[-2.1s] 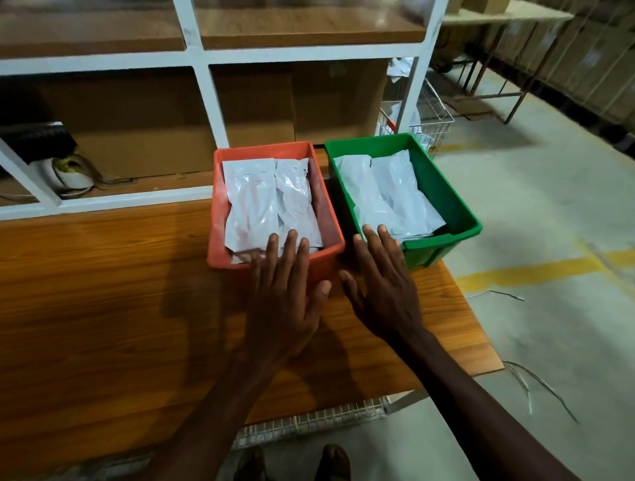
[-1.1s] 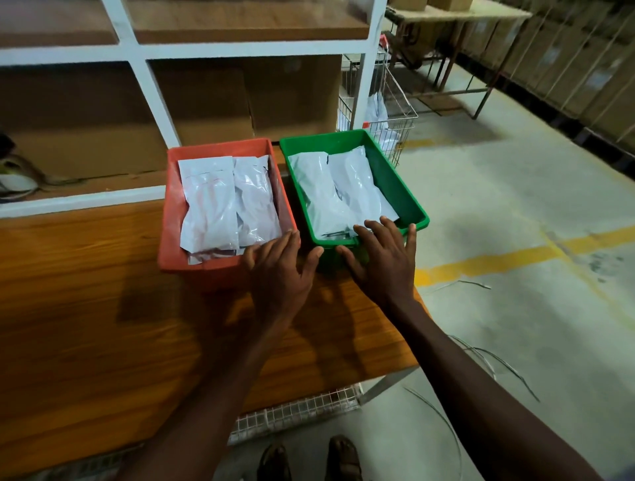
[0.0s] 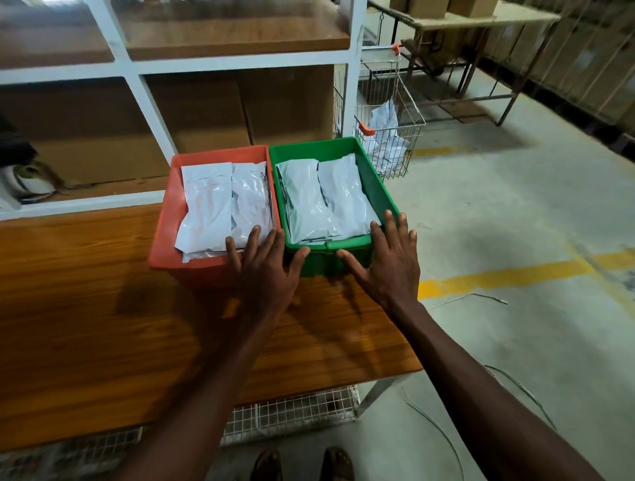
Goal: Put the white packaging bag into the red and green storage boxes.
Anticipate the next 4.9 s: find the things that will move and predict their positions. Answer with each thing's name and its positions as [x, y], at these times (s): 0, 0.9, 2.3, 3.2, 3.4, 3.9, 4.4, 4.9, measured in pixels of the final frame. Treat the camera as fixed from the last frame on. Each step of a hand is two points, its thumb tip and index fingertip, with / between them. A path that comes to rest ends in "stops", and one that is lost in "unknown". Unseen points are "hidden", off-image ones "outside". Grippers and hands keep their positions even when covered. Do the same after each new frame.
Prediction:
left hand: [303, 246]/[279, 233] [301, 246]/[278, 234] [216, 262]/[202, 255] [230, 268]/[211, 248] [230, 266]/[213, 253] [256, 270]/[237, 245] [260, 269]/[239, 252] [259, 273]/[235, 249]
right hand: [343, 249]/[375, 225] [342, 247]/[374, 225] [238, 263]/[277, 229] [267, 264]/[304, 228] [268, 264]/[304, 227] [303, 256]/[337, 225] [305, 257]/[332, 235] [304, 260]/[332, 230]

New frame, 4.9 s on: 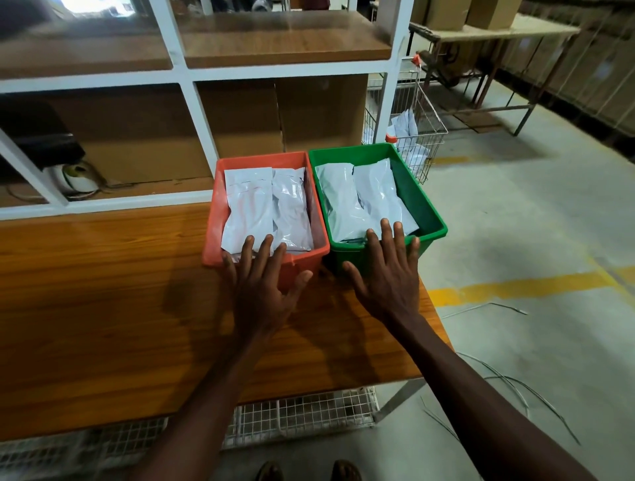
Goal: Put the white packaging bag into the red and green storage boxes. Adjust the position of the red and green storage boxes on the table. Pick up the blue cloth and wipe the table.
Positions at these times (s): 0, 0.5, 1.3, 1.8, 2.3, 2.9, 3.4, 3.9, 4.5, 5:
left hand: [307, 269]/[282, 246] [288, 286]/[256, 253] [42, 426]/outside outside outside outside outside outside outside outside
right hand: [349, 258]/[374, 231] [314, 286]/[337, 248] [64, 425]/[79, 366] outside outside outside outside outside outside outside

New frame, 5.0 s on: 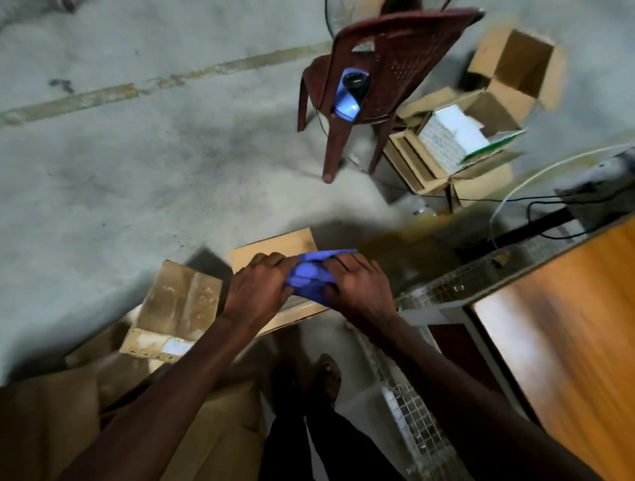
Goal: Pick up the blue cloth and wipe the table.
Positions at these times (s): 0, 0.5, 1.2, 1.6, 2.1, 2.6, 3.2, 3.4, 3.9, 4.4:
blue cloth: [316, 276] [556, 381] outside [612, 423] [590, 395] outside outside outside outside outside
left hand: [284, 292]/[292, 263] [494, 365]/[538, 334] outside outside [607, 327]/[587, 290] [557, 329]/[564, 307] [608, 315]/[611, 281] stops
right hand: [331, 288]/[332, 270] [577, 409]/[578, 373] outside [621, 427]/[632, 405] [552, 371]/[580, 346] [599, 373]/outside outside outside outside outside

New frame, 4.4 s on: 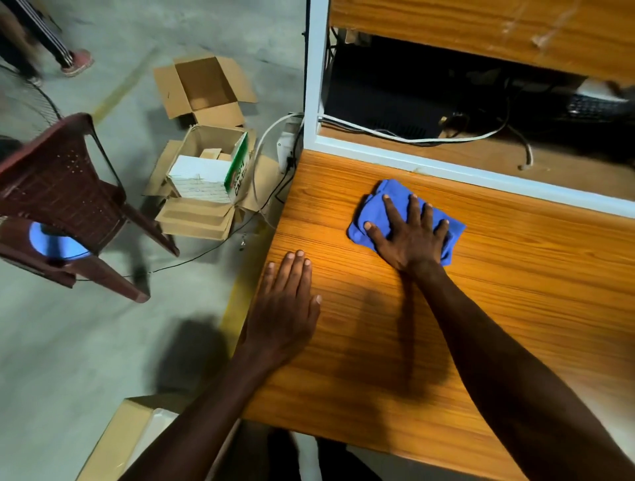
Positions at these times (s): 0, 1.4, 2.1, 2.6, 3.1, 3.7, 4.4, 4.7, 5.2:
blue cloth: [405, 224] [503, 373] [546, 332] [531, 296] [524, 236] [552, 334] outside outside outside
left hand: [316, 297]/[304, 264] [415, 325]/[405, 286] [470, 345]/[450, 306] [463, 345]/[447, 307] [469, 342]/[452, 305] [467, 344]/[450, 308] [460, 338]/[451, 301] [495, 345]/[469, 305] [624, 369]/[598, 327]
right hand: [370, 226]/[389, 200] [463, 371]/[481, 336] [510, 331]/[523, 301] [499, 292]/[515, 268] [497, 235]/[507, 217] [526, 340]/[522, 306] outside outside outside

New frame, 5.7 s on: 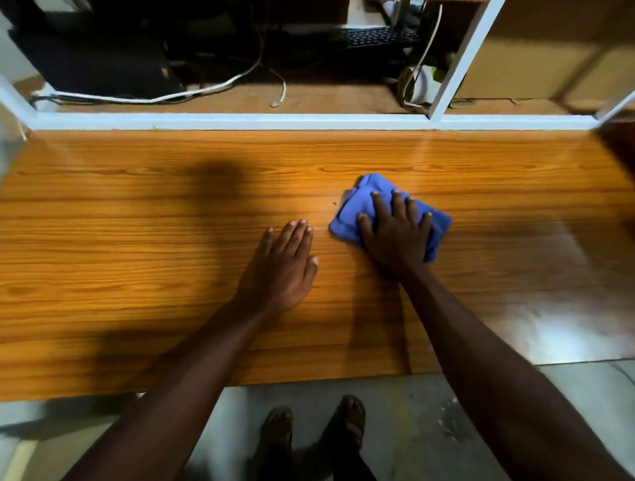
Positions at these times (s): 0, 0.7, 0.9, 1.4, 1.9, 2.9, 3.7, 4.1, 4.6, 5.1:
blue cloth: [390, 218] [383, 165] [404, 153] [447, 209] [475, 290] [511, 293] [532, 234] [514, 180] [501, 172] [547, 240]
left hand: [313, 261]/[307, 233] [313, 260]/[307, 232] [312, 260]/[306, 232] [312, 256]/[305, 228] [312, 260]/[302, 240] [452, 266]/[442, 234] [466, 266]/[451, 235] [455, 266]/[445, 236] stops
right hand: [364, 219]/[379, 201] [359, 164]/[372, 148] [382, 151]/[393, 138] [422, 210]/[434, 194] [443, 289]/[458, 262] [483, 294]/[492, 266] [508, 229]/[522, 213] [495, 176]/[502, 162] [483, 170]/[489, 155] [523, 238]/[533, 218]

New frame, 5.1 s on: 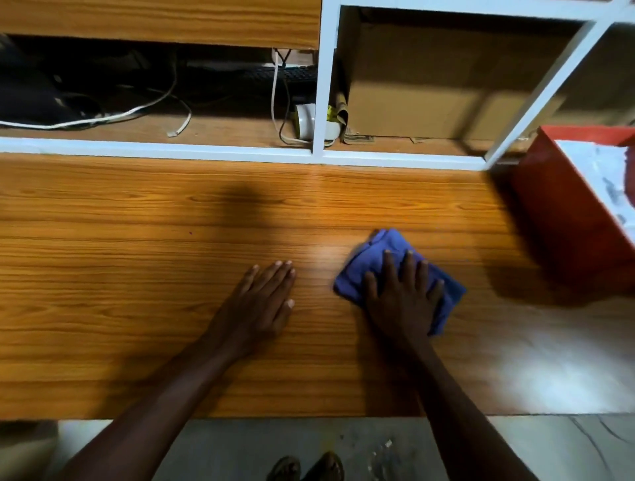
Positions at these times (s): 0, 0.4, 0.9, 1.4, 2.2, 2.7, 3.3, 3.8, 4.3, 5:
blue cloth: [397, 282] [485, 330] [508, 313] [471, 255] [479, 196] [502, 342] [610, 382] outside outside [565, 347]
left hand: [288, 302]/[290, 273] [289, 302]/[290, 274] [295, 304]/[293, 270] [389, 274]/[370, 256] [386, 270]/[371, 249] [390, 271]/[374, 249] unknown
right hand: [370, 278]/[391, 258] [452, 315]/[478, 302] [479, 299]/[502, 287] [448, 257]/[458, 238] [466, 193]/[476, 182] [476, 345]/[485, 314] [576, 381]/[576, 351] outside outside [548, 343]/[544, 320]

